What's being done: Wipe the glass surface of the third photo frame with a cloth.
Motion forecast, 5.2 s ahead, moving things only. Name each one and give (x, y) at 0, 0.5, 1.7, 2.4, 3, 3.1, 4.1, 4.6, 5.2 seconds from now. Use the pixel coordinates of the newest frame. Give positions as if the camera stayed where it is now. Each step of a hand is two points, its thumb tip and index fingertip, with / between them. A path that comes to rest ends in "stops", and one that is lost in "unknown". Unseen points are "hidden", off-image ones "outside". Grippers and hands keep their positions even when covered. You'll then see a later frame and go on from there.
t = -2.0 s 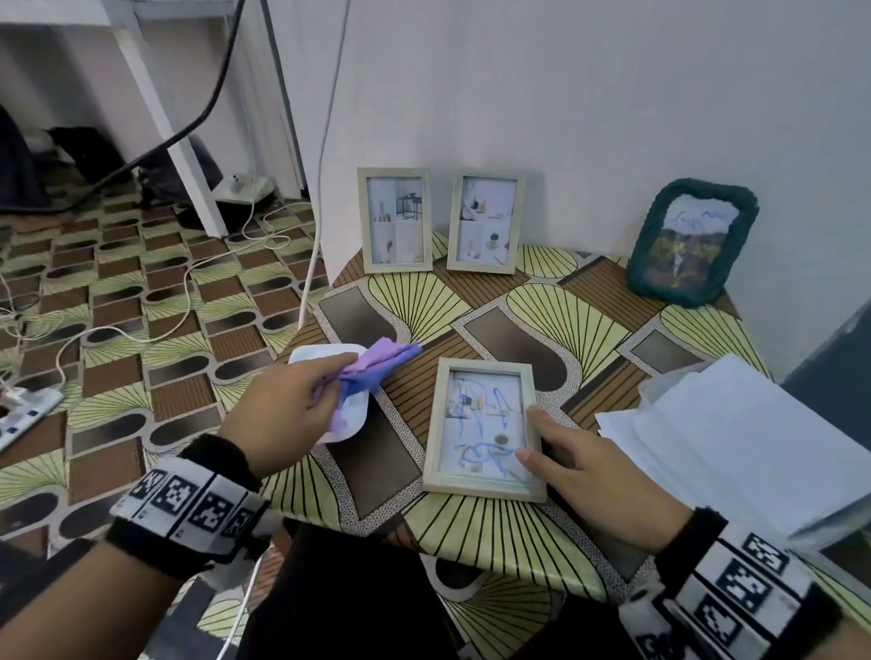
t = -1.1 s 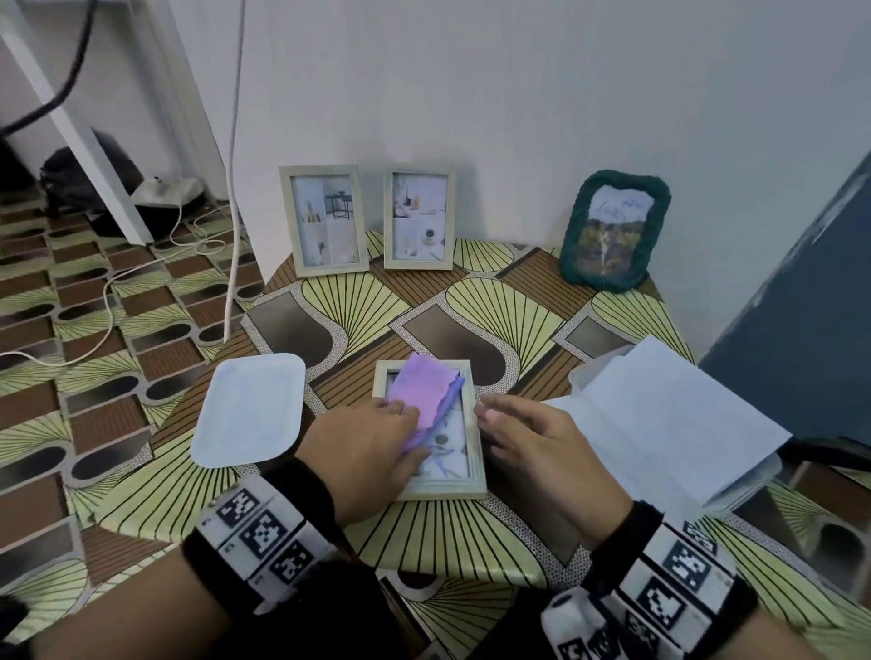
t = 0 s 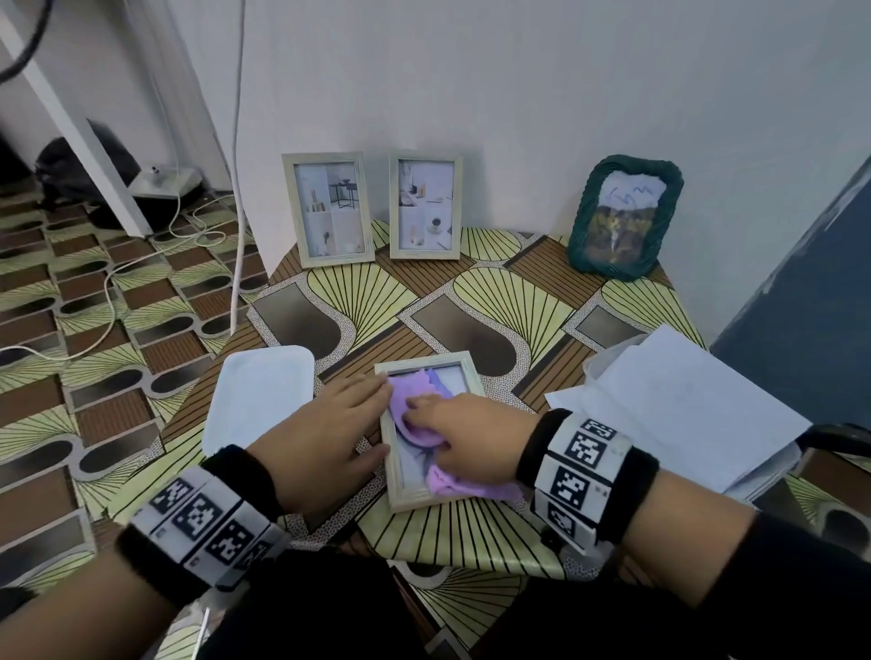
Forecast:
purple cloth: (416, 408) (427, 409) (425, 446) (436, 398) (412, 384) (413, 387) (440, 434) (427, 387) (458, 344)
left hand: (395, 443)/(398, 377) (412, 495)/(398, 378) stops
right hand: (443, 446)/(423, 434) (443, 450)/(429, 429) (484, 491)/(413, 465) (464, 442)/(425, 404) (419, 419)/(388, 386) (423, 432)/(390, 401) (471, 457)/(439, 437) (451, 422)/(428, 386) (498, 384)/(456, 357)

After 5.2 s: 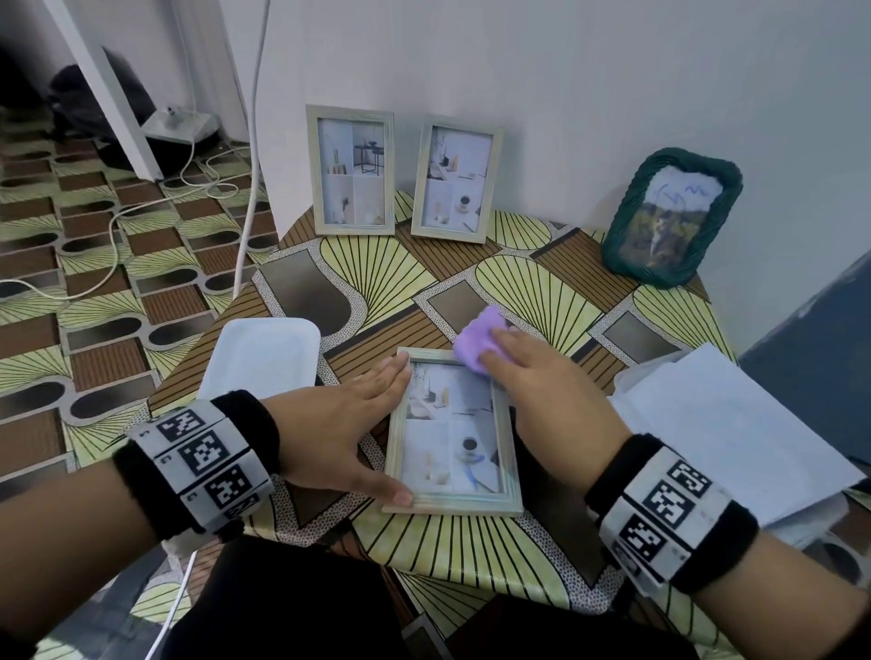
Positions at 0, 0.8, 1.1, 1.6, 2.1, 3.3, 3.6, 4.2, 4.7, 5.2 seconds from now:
purple cloth: (480, 339) (431, 410) (436, 458) (467, 454) (445, 373) (461, 379) (433, 373) (459, 460) (469, 412) (434, 377)
right hand: (520, 388)/(477, 352) (441, 454)/(398, 442) (478, 492)/(428, 490) (498, 465)/(490, 475) (486, 408)/(427, 372) (493, 412)/(445, 389) (470, 423)/(414, 376) (515, 490)/(512, 499) (515, 435)/(490, 442) (464, 418)/(452, 421)

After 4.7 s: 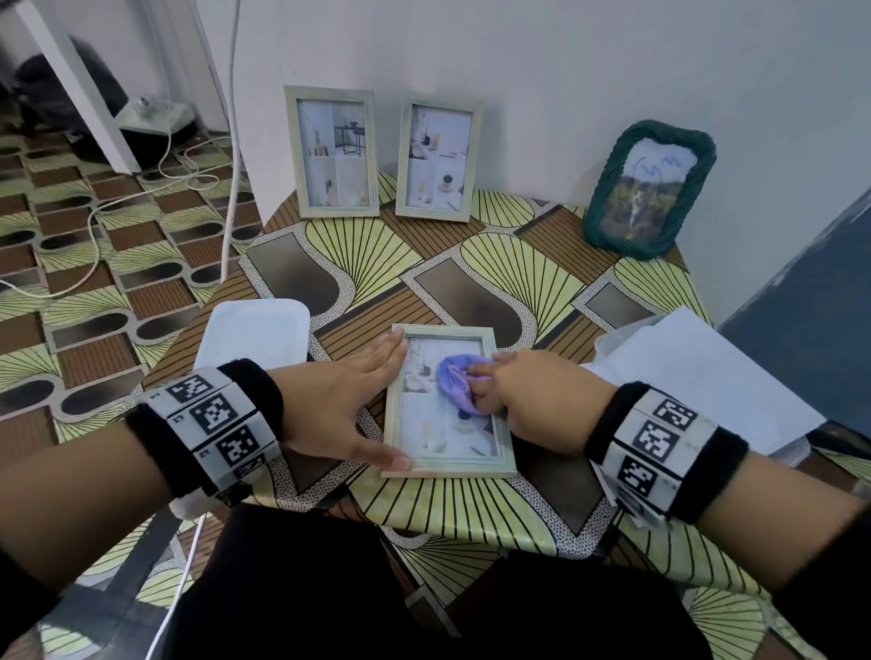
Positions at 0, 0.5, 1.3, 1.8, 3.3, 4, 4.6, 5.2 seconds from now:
purple cloth: (457, 380) (423, 347) (488, 392) (505, 416) (253, 351) (233, 345) stops
pale wooden photo frame: (446, 400) (448, 401) (449, 396) (449, 396) (449, 396) (445, 399) (510, 312) (544, 244)
left hand: (409, 464)/(408, 336) (411, 463)/(411, 334) (428, 392)/(429, 328) (521, 444)/(485, 384) (241, 372)/(271, 330) (417, 406)/(418, 344) (433, 339)/(450, 274) (467, 268)/(491, 195)
right hand: (501, 400)/(478, 409) (452, 386)/(441, 390) (537, 340)/(514, 354) (556, 386)/(524, 402) (502, 385)/(478, 370) (497, 388)/(487, 366) (570, 293)/(554, 288) (600, 232)/(588, 219)

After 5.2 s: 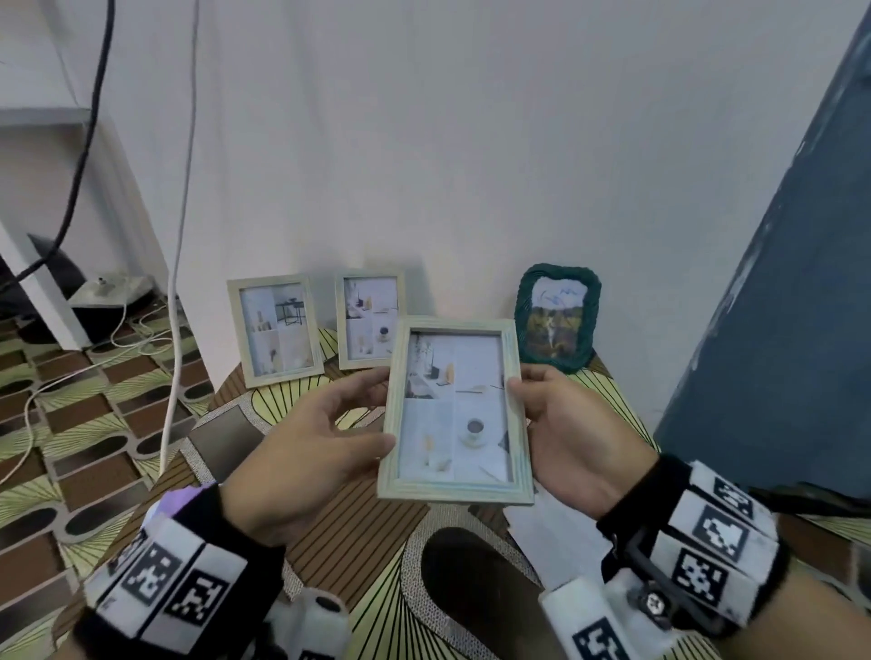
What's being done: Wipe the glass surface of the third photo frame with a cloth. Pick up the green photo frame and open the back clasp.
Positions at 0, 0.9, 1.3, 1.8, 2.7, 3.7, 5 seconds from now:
pale wooden photo frame: (456, 408) (481, 287) (466, 303) (466, 317) stops
green woven photo frame: (557, 317) (557, 317) (557, 317) (557, 317) (554, 321) (501, 346) (422, 522)
landscape photo paper with white back: (555, 317) (555, 317) (555, 317) (555, 317) (551, 326) (495, 350) hidden
left hand: (391, 443)/(403, 374) (443, 289)/(440, 249) (442, 303)/(425, 277) (450, 300)/(431, 279) (540, 333)/(535, 304) (438, 374)/(441, 329) (418, 501)/(452, 507)
right hand: (505, 386)/(494, 373) (513, 269)/(510, 250) (491, 284)/(492, 265) (489, 287)/(491, 282) (592, 323)/(590, 315) (567, 328)/(546, 318) (463, 512)/(435, 497)

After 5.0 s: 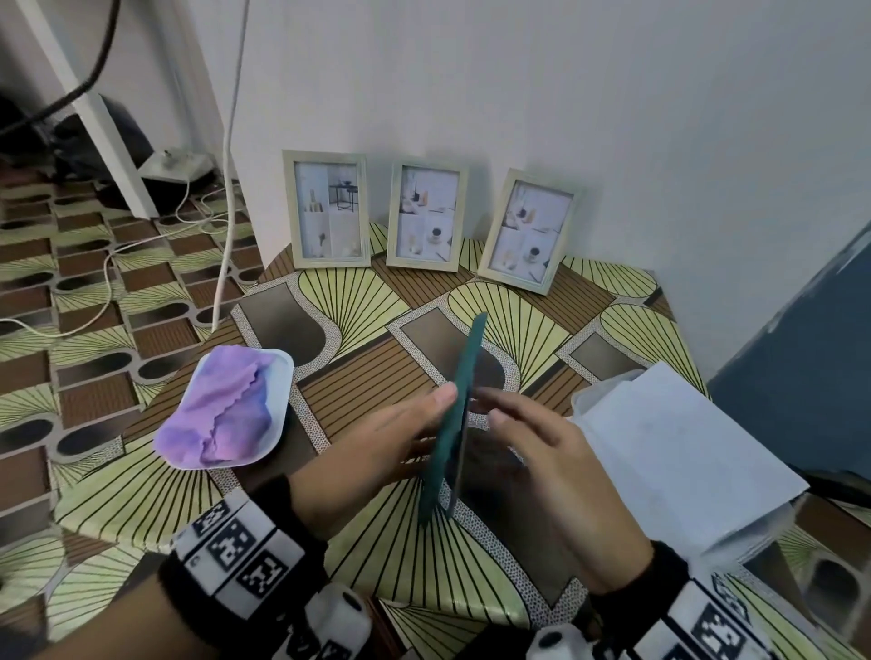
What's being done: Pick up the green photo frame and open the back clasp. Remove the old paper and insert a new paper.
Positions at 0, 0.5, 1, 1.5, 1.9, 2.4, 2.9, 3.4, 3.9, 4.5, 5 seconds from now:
green woven photo frame: (452, 415) (426, 449) (424, 454) (422, 454) (417, 460) (421, 461) (422, 461) (419, 460) (420, 461) (418, 470) (413, 465)
brown cardboard frame backing: (460, 449) (428, 449) (426, 451) (425, 452) (422, 458) (422, 458) (422, 458) (422, 458) (430, 450) (410, 450) (342, 414)
left hand: (453, 391)/(484, 407) (377, 467)/(396, 438) (354, 533)/(388, 519) (362, 530)/(369, 510) (369, 487)/(379, 465) (393, 390)/(390, 373) (393, 387)/(390, 377) (397, 379)/(391, 373) (462, 463)/(432, 432) (407, 419)/(436, 403) (298, 395)/(350, 360)
right hand: (495, 413)/(470, 393) (464, 479)/(436, 446) (478, 518)/(456, 521) (499, 514)/(472, 530) (471, 475)/(465, 479) (462, 389)/(456, 380) (457, 388)/(458, 384) (457, 378)/(457, 383) (473, 469)/(453, 426) (469, 459)/(456, 415) (451, 490)/(449, 443)

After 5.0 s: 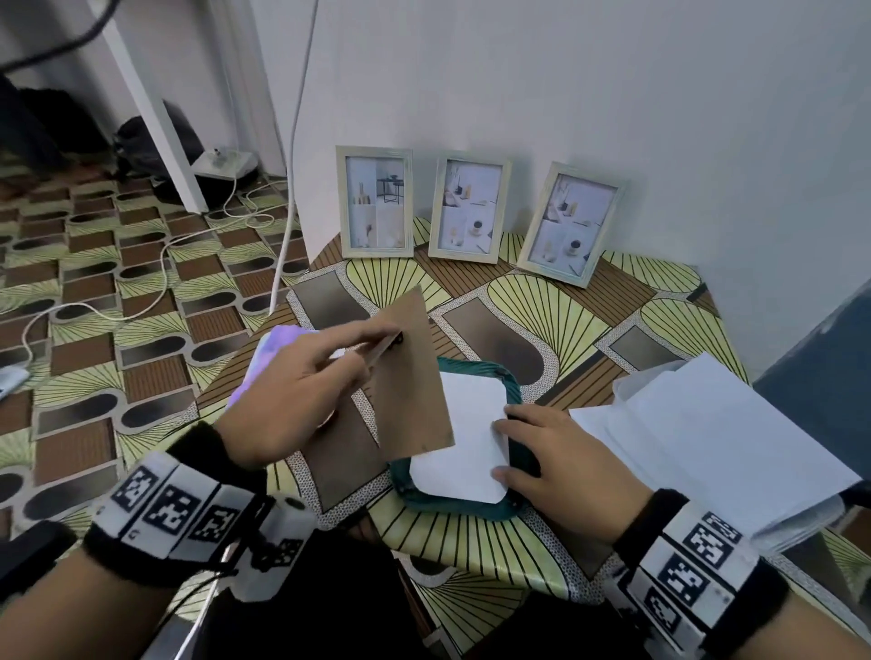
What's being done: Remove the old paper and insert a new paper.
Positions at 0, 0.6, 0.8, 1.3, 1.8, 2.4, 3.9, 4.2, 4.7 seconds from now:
green woven photo frame: (459, 438) (487, 444) (487, 445) (485, 447) (488, 448) (501, 430) stops
brown cardboard frame backing: (407, 378) (374, 435) (383, 433) (395, 439) stops
landscape photo paper with white back: (463, 438) (463, 438) (463, 438) (463, 438) (497, 430) (497, 423) (641, 502) (650, 515) (650, 515)
left hand: (361, 364)/(406, 336) (386, 401)/(401, 412) (397, 435)/(403, 412) (438, 408)/(437, 386) (468, 429)/(468, 378) (461, 423)/(467, 366) (609, 437)/(591, 415) (616, 402)/(612, 364) (647, 440)/(627, 372)
right hand: (492, 466)/(489, 423) (526, 469)/(517, 431) (525, 466)/(517, 431) (507, 446)/(507, 416) (487, 427)/(499, 383) (495, 416)/(502, 360) (676, 472)/(671, 483) (706, 451)/(699, 450) (728, 447)/(742, 396)

